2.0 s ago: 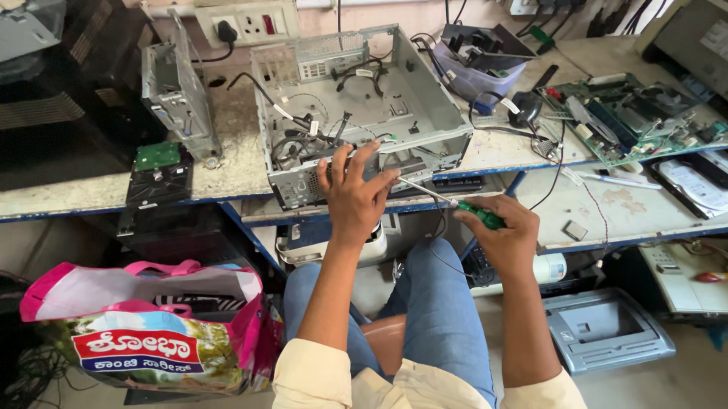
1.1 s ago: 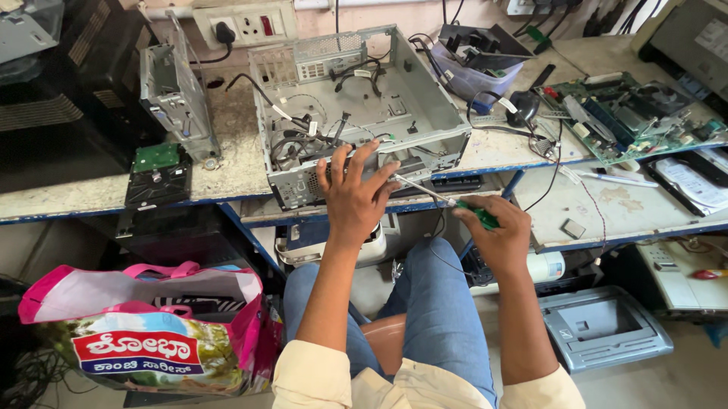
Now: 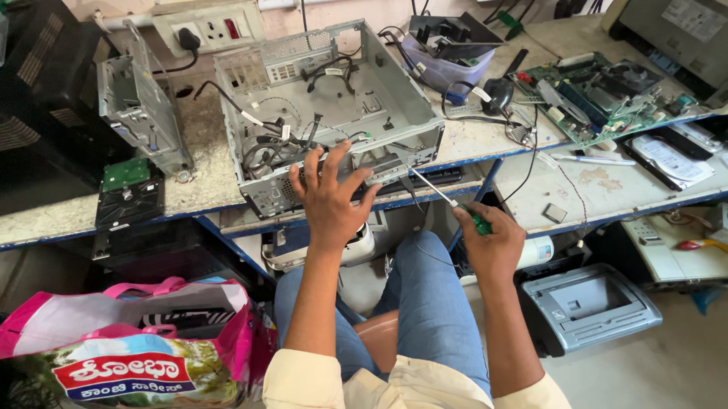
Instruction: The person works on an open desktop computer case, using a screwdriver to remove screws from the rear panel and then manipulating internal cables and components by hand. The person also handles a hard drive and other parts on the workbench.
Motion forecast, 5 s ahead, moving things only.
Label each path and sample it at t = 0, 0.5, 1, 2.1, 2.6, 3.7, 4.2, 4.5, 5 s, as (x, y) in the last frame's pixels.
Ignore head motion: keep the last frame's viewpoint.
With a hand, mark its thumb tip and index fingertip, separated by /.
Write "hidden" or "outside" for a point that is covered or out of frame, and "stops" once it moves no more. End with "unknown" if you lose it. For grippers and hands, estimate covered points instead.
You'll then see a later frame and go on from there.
green-handled screwdriver: (457, 208) (447, 211) (443, 212) (444, 210) (447, 211) (448, 210) (448, 211) (447, 212) (500, 185)
right hand: (458, 209)/(469, 203) (439, 218)/(457, 209) (439, 217)/(453, 223) (442, 212)/(456, 221) (439, 217)/(461, 213) (447, 207)/(456, 226) (440, 215)/(462, 211) (440, 218)/(456, 212) (493, 189)/(508, 194)

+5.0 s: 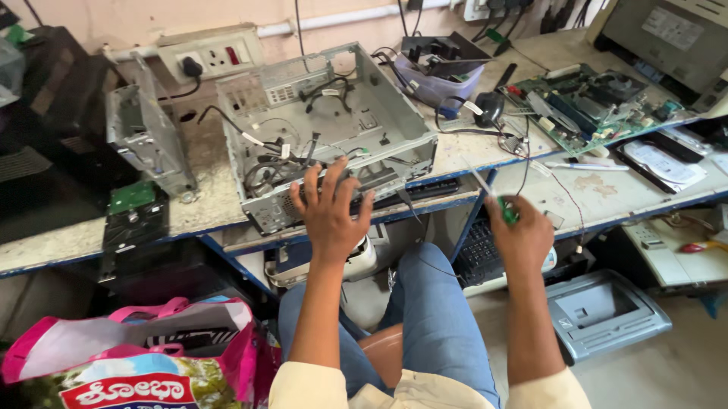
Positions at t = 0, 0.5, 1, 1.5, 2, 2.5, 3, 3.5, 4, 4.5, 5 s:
green-handled screwdriver: (493, 197) (465, 140) stops
small black switch with cable: hidden hidden hidden (413, 154) (416, 157) (418, 154) (413, 156) (389, 138) (357, 115) (341, 122) (337, 124)
left hand: (371, 191)/(356, 187) (361, 179)/(349, 176) (398, 135)/(399, 137) (412, 142)/(413, 160) (415, 143)/(416, 158) (416, 141)/(412, 159) (415, 142)/(415, 157) (410, 139)/(403, 152) (367, 135)/(360, 109) (349, 142)/(343, 108) (347, 142)/(338, 112)
right hand: (489, 200)/(504, 205) (439, 159)/(449, 134) (410, 179)/(434, 160) (414, 176)/(435, 163) (431, 171)/(437, 163) (420, 175)/(436, 169) (417, 176)/(440, 169) (419, 175)/(437, 167) (426, 163)/(443, 156) (356, 111)/(345, 110) (357, 134)/(353, 123)

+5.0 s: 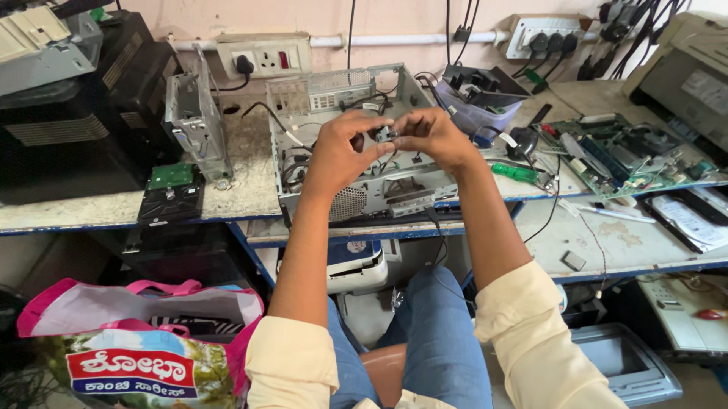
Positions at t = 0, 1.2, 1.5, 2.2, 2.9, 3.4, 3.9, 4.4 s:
small black switch with cable: (383, 133) (384, 132) (383, 129) (388, 141) (390, 142) (388, 142) (394, 141) (397, 143)
left hand: (392, 150)/(390, 121) (381, 139)/(381, 122) (383, 142)/(381, 129) (383, 146)/(383, 136) (401, 157)/(389, 135) stops
right hand: (398, 146)/(396, 135) (395, 133)/(395, 128) (394, 139)/(392, 125) (400, 150)/(398, 135) (402, 142)/(400, 131) (401, 144)/(400, 130) (402, 144)/(409, 111) (402, 145)/(413, 110)

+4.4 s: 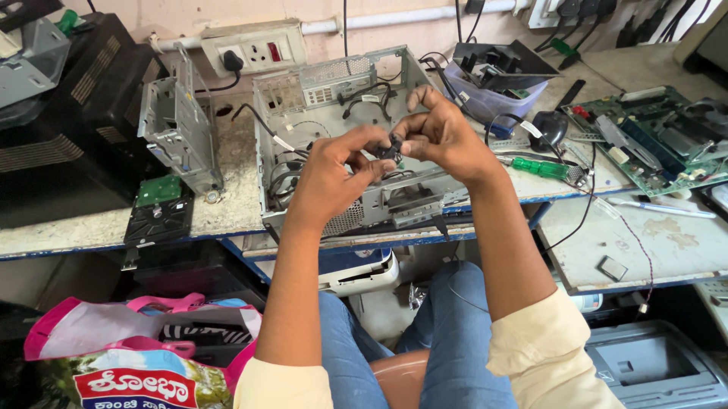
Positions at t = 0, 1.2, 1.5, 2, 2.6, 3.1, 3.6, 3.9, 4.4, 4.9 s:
small black switch with cable: (392, 150) (383, 138) (381, 133) (382, 132) (378, 137) (378, 144) (371, 135) (373, 133) (374, 134) (378, 140)
left hand: (394, 169)/(387, 145) (381, 152)/(378, 136) (384, 150)/(380, 130) (387, 150)/(375, 123) (383, 153)/(379, 124) (384, 163)/(377, 132) (377, 149)/(370, 124) (377, 145)/(369, 126) (375, 142)/(372, 139) (378, 148)/(361, 149)
right hand: (400, 151)/(410, 108) (393, 143)/(387, 128) (390, 138)/(389, 126) (396, 139)/(393, 128) (393, 142)/(393, 132) (392, 145)/(396, 140) (388, 141)/(387, 134) (389, 138)/(388, 131) (387, 139)/(389, 135) (390, 146)/(394, 139)

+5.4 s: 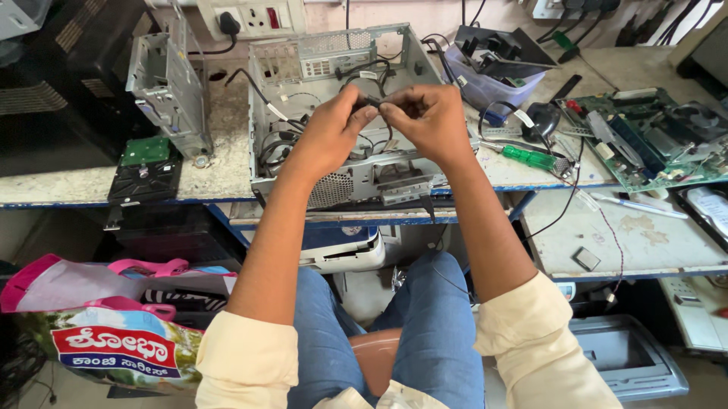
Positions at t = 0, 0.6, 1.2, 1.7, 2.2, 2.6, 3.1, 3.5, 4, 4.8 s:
right hand: (384, 110)/(387, 106) (382, 112)/(378, 118) (385, 111)/(386, 115) stops

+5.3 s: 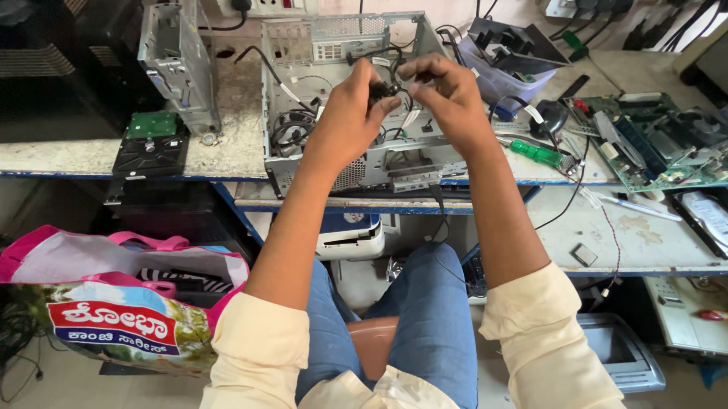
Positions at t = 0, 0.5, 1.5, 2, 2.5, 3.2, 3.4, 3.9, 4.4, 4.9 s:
small black switch with cable: (384, 89) (383, 89) (388, 89) (383, 82) (391, 89) (402, 112) (415, 109) (465, 120) hidden hidden
metal front port module: (415, 178) (415, 178) (415, 178) (415, 178) (415, 178) (415, 178) (415, 178) (415, 178) (409, 156) (398, 150)
left hand: (399, 100)/(371, 84) (392, 98)/(368, 84) (389, 96)/(378, 88) (384, 87)/(374, 81) (378, 88)/(382, 81) (393, 118)/(392, 105) (408, 116)/(407, 102) (459, 118)/(463, 109) (460, 179)/(463, 153) (460, 156)/(468, 142)
right hand: (411, 93)/(404, 76) (399, 95)/(398, 74) (401, 98)/(401, 78) (397, 102)/(398, 73) (404, 95)/(401, 79) (489, 105)/(489, 96) (509, 117)/(516, 102) (501, 119)/(512, 103) (499, 121)/(505, 113) (500, 121)/(499, 125)

